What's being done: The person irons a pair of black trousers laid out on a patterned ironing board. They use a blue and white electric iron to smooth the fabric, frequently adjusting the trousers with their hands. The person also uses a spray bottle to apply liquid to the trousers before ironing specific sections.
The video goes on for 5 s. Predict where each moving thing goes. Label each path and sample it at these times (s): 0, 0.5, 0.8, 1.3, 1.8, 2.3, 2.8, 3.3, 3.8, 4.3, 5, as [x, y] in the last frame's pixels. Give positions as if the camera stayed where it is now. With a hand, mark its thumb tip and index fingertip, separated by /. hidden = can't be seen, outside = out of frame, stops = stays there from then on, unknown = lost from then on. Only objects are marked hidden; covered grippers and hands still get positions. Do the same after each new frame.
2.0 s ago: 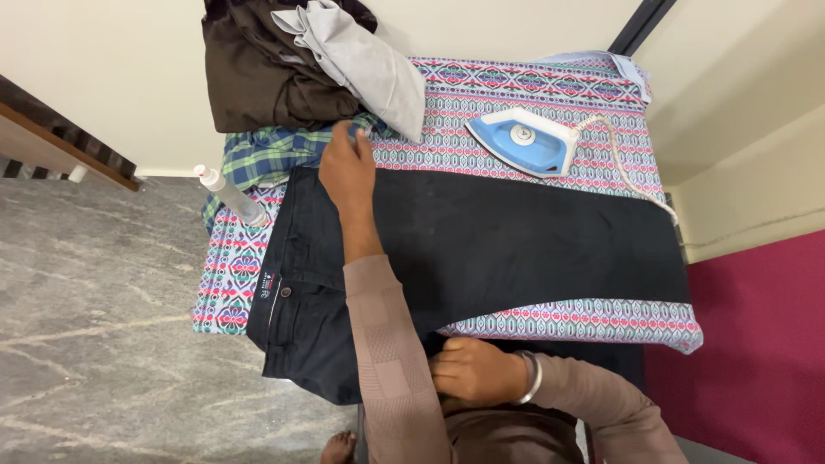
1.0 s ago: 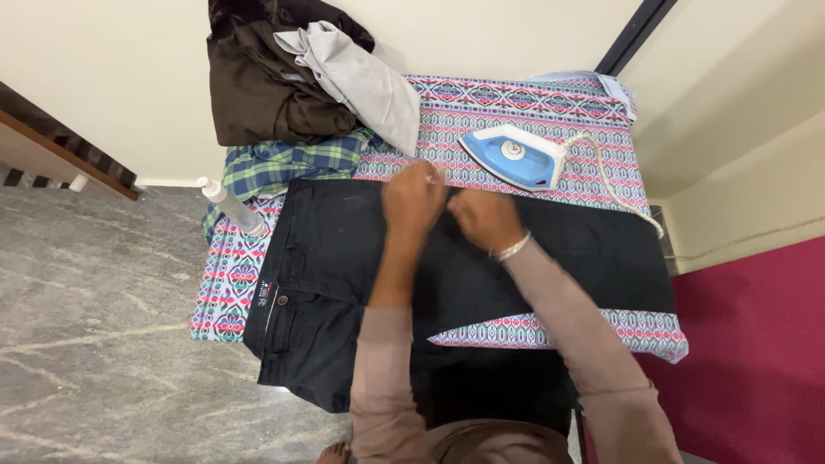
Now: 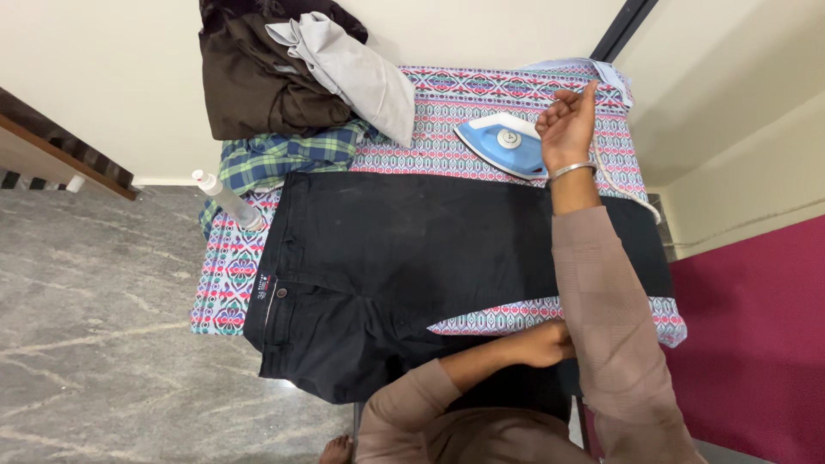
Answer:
blue and white electric iron: [507, 144] [509, 151] [504, 150] [504, 146] [510, 202] [442, 220] [408, 212] [392, 217] [358, 215] [330, 215] [356, 240]
left hand: [583, 355]/[595, 345] [588, 407]/[587, 396] [635, 418]/[648, 413] outside [498, 294]/[499, 268] [333, 210]/[321, 190] [294, 213]/[281, 198] [283, 209]/[274, 200] [279, 210]/[273, 223] [269, 213]/[265, 219] [279, 239]/[269, 259]
right hand: [597, 83]/[559, 100] [510, 133]/[525, 139] [496, 133]/[511, 139] [487, 135]/[503, 113] [493, 194]/[507, 174] [414, 210]/[435, 193] [380, 201]/[402, 187] [367, 214]/[387, 195] [327, 205]/[349, 189] [296, 207]/[318, 189] [327, 241]/[349, 221]

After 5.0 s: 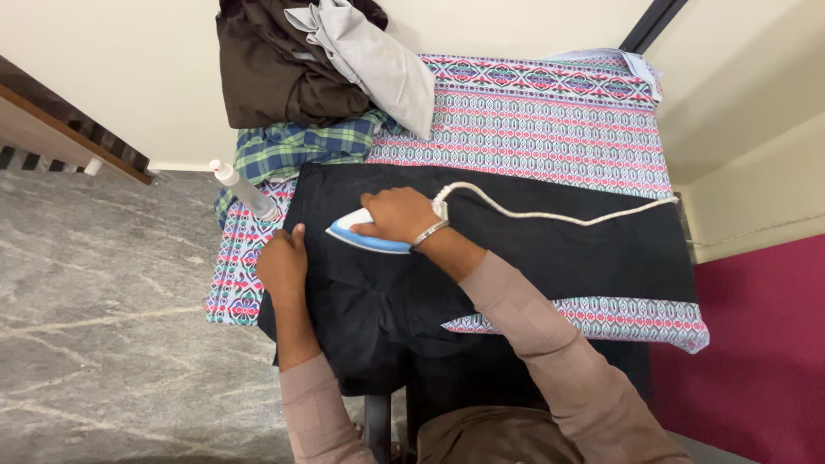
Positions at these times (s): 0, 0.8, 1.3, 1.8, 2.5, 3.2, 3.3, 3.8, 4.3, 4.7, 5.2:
blue and white electric iron: [379, 229] [365, 251] [368, 253] [405, 258] [485, 277] [482, 279] [482, 274] [415, 221] [493, 223] [482, 223] [494, 213]
left hand: [301, 227]/[289, 246] [299, 228]/[289, 241] [292, 226]/[283, 237] [292, 225]/[282, 240] [441, 333]/[423, 325] [422, 309]/[412, 308] [410, 286]/[396, 274] [419, 290]/[379, 243] [418, 289]/[380, 242] [407, 234]/[385, 224] [415, 212]/[398, 181]
right hand: [353, 231]/[374, 211] [338, 262]/[354, 239] [342, 263]/[359, 240] [379, 266]/[396, 244] [462, 288]/[477, 265] [463, 289]/[483, 267] [459, 276]/[484, 261] [390, 206]/[417, 199] [469, 206]/[497, 200] [460, 212]/[484, 200] [473, 191]/[498, 182]

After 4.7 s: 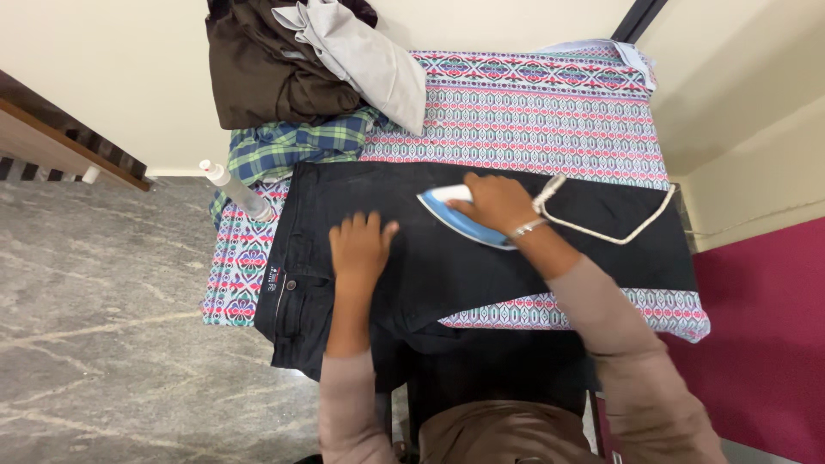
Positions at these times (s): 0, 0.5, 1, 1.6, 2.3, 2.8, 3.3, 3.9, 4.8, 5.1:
blue and white electric iron: [470, 215] [483, 205] [486, 186] [577, 196] [517, 246] [585, 257] [671, 197] [621, 75] [642, 65] [632, 55]
left hand: [397, 229]/[375, 221] [405, 207]/[386, 177] [407, 209]/[387, 178] [406, 209]/[387, 179] [403, 209]/[385, 178] [400, 209]/[382, 179] [402, 210]/[384, 181] [400, 215]/[382, 186] [409, 202]/[391, 172] [409, 193]/[391, 164]
right hand: [448, 205]/[471, 192] [461, 184]/[485, 174] [463, 165]/[489, 159] [556, 176]/[583, 168] [500, 252]/[520, 234] [570, 250]/[596, 239] [661, 165]/[694, 171] [640, 66]/[645, 69] [660, 65]/[663, 68] [651, 53]/[658, 52]

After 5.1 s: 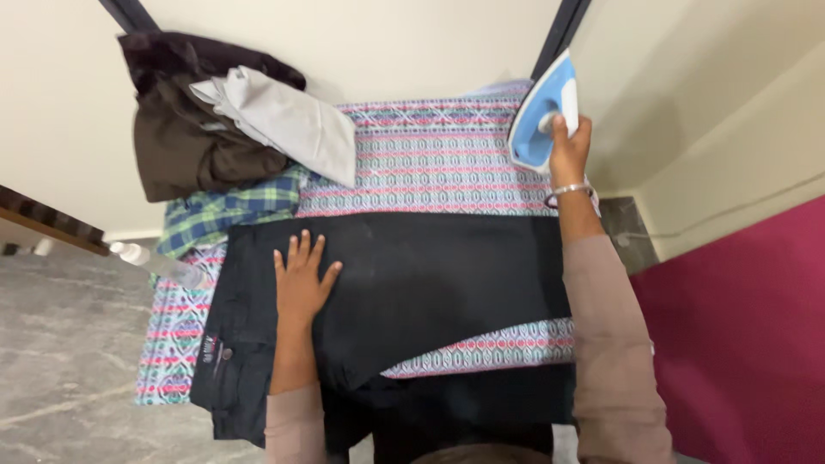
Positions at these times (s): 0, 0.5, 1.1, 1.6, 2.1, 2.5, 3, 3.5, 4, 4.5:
blue and white electric iron: [544, 119] [531, 101] [524, 89] stops
clear spray bottle with white nozzle: [161, 264] [161, 264] [161, 264] [161, 264] [164, 274] [169, 279] [453, 345] [501, 344] [480, 344] [443, 370]
left hand: [339, 264]/[320, 236] [346, 270]/[328, 242] [351, 271]/[334, 240] [285, 262]/[267, 261] [203, 264]/[139, 284] [197, 270]/[155, 278] [458, 357]/[440, 329] [413, 409]/[405, 390] [393, 412]/[383, 396] [365, 418]/[370, 394]
right hand: [559, 116]/[567, 115] [539, 95]/[549, 96] [529, 82]/[538, 87] [501, 142]/[515, 132] [466, 271]/[471, 260] [465, 282]/[471, 271] [450, 360]/[443, 312] [484, 351]/[485, 328] [464, 357]/[465, 322] [442, 392]/[414, 368]

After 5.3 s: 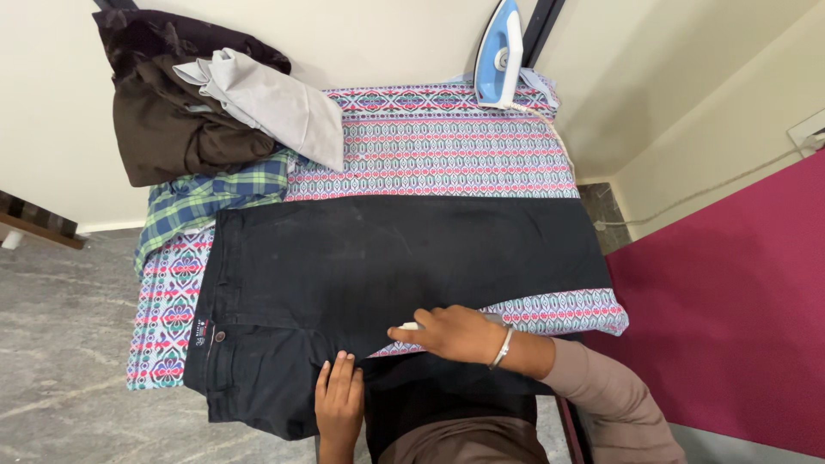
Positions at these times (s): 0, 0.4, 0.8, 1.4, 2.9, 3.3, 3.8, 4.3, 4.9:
clear spray bottle with white nozzle: [415, 329] [438, 321] [474, 311] [556, 287] [469, 337] [199, 277] [159, 249] [158, 258] [158, 258]
left hand: [358, 373]/[358, 368] [358, 375]/[356, 367] [358, 372]/[357, 365] [363, 363]/[362, 356] [467, 361]/[455, 334] [239, 284]/[206, 284] [197, 252]/[164, 255] [326, 318]/[298, 291] [439, 376]/[390, 318]
right hand: [419, 343]/[387, 332] [444, 333]/[413, 316] [471, 324]/[451, 303] [551, 299]/[535, 270] [478, 337]/[456, 277] [480, 340]/[469, 280] [449, 341]/[441, 288] [376, 396]/[371, 329] [414, 371]/[410, 321]

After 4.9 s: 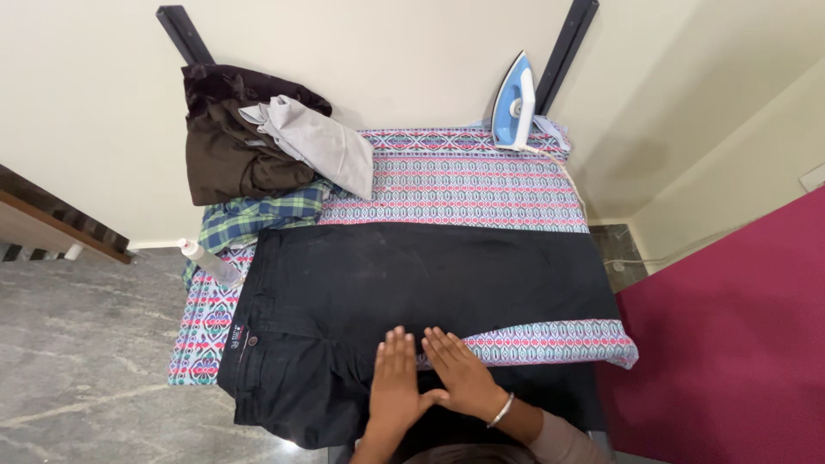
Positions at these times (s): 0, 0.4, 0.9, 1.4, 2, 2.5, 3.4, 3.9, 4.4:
left hand: [449, 396]/[406, 337] [465, 404]/[429, 339] [494, 390]/[460, 327] [524, 383]/[497, 319] [548, 380]/[530, 315] [566, 385]/[551, 321] [502, 380]/[476, 324] [449, 380]/[416, 333] [430, 375]/[397, 338]
right hand: [426, 390]/[425, 341] [437, 394]/[444, 334] [467, 380]/[467, 332] [501, 367]/[511, 312] [530, 359]/[553, 306] [565, 355]/[592, 307] [509, 379]/[519, 317] [455, 398]/[449, 332] [466, 325]/[466, 280]

